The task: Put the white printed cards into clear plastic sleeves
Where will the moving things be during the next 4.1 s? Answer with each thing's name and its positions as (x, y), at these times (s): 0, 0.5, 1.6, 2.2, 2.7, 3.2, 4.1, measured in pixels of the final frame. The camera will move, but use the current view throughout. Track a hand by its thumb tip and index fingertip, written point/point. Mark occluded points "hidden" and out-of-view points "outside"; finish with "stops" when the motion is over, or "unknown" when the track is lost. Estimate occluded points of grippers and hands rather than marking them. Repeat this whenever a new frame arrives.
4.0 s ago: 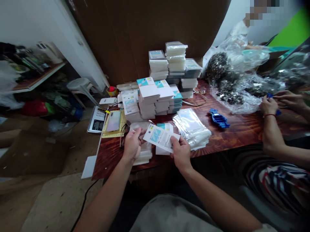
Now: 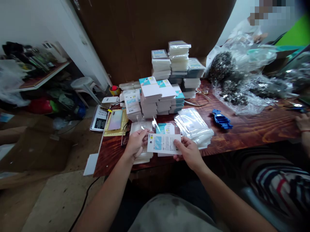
white printed card: (164, 144) (167, 145) (154, 132) (157, 127) (193, 120) stops
clear plastic sleeve: (144, 131) (144, 133) (153, 132) (158, 129) (194, 122) stops
left hand: (147, 129)/(149, 131) (145, 127)/(145, 131) (153, 135)/(156, 138) (158, 139)/(157, 144) (139, 140)/(129, 137) (139, 131)/(137, 133) (146, 128)/(144, 131)
right hand: (175, 139)/(176, 143) (178, 143)/(178, 145) (166, 138)/(169, 144) (173, 130)/(173, 130) (173, 140)/(173, 135) (173, 148)/(171, 150) (175, 144)/(175, 149)

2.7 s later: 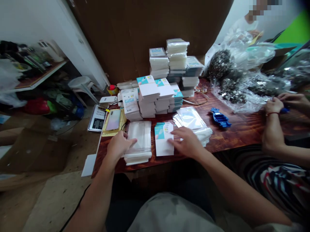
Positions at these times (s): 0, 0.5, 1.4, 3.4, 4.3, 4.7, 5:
white printed card: (164, 139) (165, 136) (162, 145) (190, 118) stops
clear plastic sleeve: (139, 137) (137, 136) (139, 131) (190, 120) stops
white printed card: hidden hidden hidden (164, 138) (165, 137) (175, 133) (164, 139)
left hand: (137, 140)/(127, 138) (136, 131)/(135, 133) (144, 128)/(142, 131) (137, 138)/(129, 140) (139, 129)/(138, 133) (143, 127)/(142, 131) (144, 128)/(143, 132)
right hand: (171, 139)/(171, 135) (171, 148)/(169, 149) (172, 144)/(173, 148) (198, 122)/(202, 119) (172, 152)/(169, 153) (188, 134)/(189, 138) (174, 137)/(177, 142)

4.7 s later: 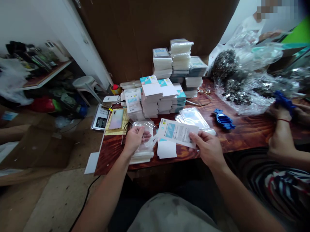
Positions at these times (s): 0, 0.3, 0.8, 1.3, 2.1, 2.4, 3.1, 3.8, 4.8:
white printed card: (178, 133) (166, 139) (161, 132) (150, 127) (150, 123) (149, 124) (193, 121) stops
clear plastic sleeve: (144, 132) (144, 131) (144, 129) (150, 127) (150, 124) (149, 125) (194, 122) stops
white printed card: hidden hidden hidden hidden hidden hidden (167, 139) (171, 134) (171, 138)
clear plastic sleeve: hidden hidden hidden hidden hidden hidden (144, 134) (141, 128) (146, 129)
left hand: (146, 126)/(144, 130) (147, 127)/(146, 131) (147, 128)/(148, 130) (148, 131)/(153, 133) (153, 138)/(155, 138) (153, 140)/(156, 140) (150, 144)/(144, 135) (145, 131)/(132, 121) (150, 124)/(149, 127)
right hand: (191, 134)/(193, 139) (177, 137)/(180, 142) (170, 133)/(171, 137) (156, 135)/(158, 141) (156, 131)/(158, 136) (156, 130)/(155, 129) (184, 131)/(184, 129) (183, 134)/(181, 133) (182, 137)/(182, 138)

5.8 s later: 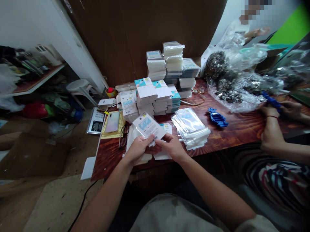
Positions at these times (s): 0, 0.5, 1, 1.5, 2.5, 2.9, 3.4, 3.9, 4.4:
white printed card: (149, 128) (153, 128) (147, 128) (159, 126) (190, 120) stops
clear plastic sleeve: (149, 128) (153, 129) (147, 130) (160, 127) (191, 122) stops
white printed card: hidden hidden hidden (162, 140) (184, 131) (164, 142) (163, 148) (164, 139) (156, 138)
clear plastic sleeve: hidden hidden hidden (139, 139) (143, 138) (139, 136) (140, 134) (140, 132) (141, 138)
left hand: (155, 136)/(158, 141) (158, 143)/(155, 145) (150, 136)/(148, 144) (131, 142)/(122, 139) (146, 135)/(147, 138) (134, 137)/(135, 139) (146, 130)/(146, 132) (151, 135)/(153, 136) (151, 138)/(152, 138)
right hand: (155, 141)/(156, 137) (159, 133)/(160, 136) (155, 135)/(157, 137) unknown

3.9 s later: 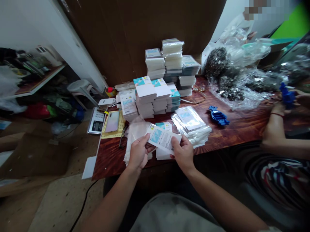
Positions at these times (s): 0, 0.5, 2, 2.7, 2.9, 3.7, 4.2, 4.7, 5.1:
white printed card: (163, 139) (155, 138) (185, 113) (188, 119) stops
clear plastic sleeve: (139, 131) (140, 137) (185, 115) (189, 121) stops
white printed card: hidden hidden (163, 138) (163, 139) (165, 134) (165, 143) (159, 140) (156, 142) (153, 140)
clear plastic sleeve: hidden hidden (139, 135) (138, 141) (135, 143) (141, 136) (140, 136) (140, 137) (137, 137)
left hand: (150, 135)/(152, 135) (150, 137)/(151, 137) (149, 138)/(147, 138) (129, 153)/(118, 143) (131, 149)/(129, 148) (150, 138)/(150, 140) (142, 139)/(150, 137) (144, 146)/(153, 144) (148, 146)/(155, 154)
right hand: (172, 137)/(172, 140) (159, 136)/(157, 134) (191, 120)/(194, 116) (168, 155)/(166, 157) (175, 145)/(172, 144) (175, 141)/(176, 146) (172, 141)/(169, 139) (171, 144)/(169, 141) (160, 142)/(157, 142)

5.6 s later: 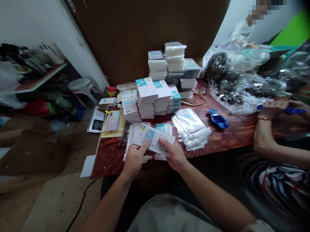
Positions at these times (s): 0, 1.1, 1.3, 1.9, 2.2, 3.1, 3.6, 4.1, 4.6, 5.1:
white printed card: (155, 140) (174, 117) (187, 121) (188, 121) (188, 121) (188, 121) (188, 121) hidden hidden hidden
clear plastic sleeve: (148, 137) (175, 118) (188, 123) (189, 123) (189, 123) (189, 123) (189, 123) hidden hidden hidden
white printed card: hidden (164, 138) (164, 138) (166, 139) (179, 132) (159, 138) (143, 130) (180, 117) (189, 120) (189, 120)
clear plastic sleeve: hidden (140, 136) (140, 136) (140, 140) (140, 134) (139, 132) (143, 131) (181, 119) (190, 121) (190, 121)
left hand: (147, 140)/(148, 139) (147, 138)/(141, 137) (139, 143)/(129, 140) (141, 134)/(140, 136) (143, 129)/(143, 133) (145, 132)/(144, 135) (148, 136)/(149, 135) (146, 138)/(143, 138) (135, 143)/(130, 138) (136, 133)/(137, 135)
right hand: (161, 139)/(158, 134) (187, 123)/(187, 123) (197, 120)/(199, 120) (169, 157)/(168, 160) (186, 139)/(185, 139) (170, 139)/(172, 143) (152, 140)/(157, 144) (189, 120)/(188, 122) (165, 159)/(164, 154) (173, 154)/(171, 156)

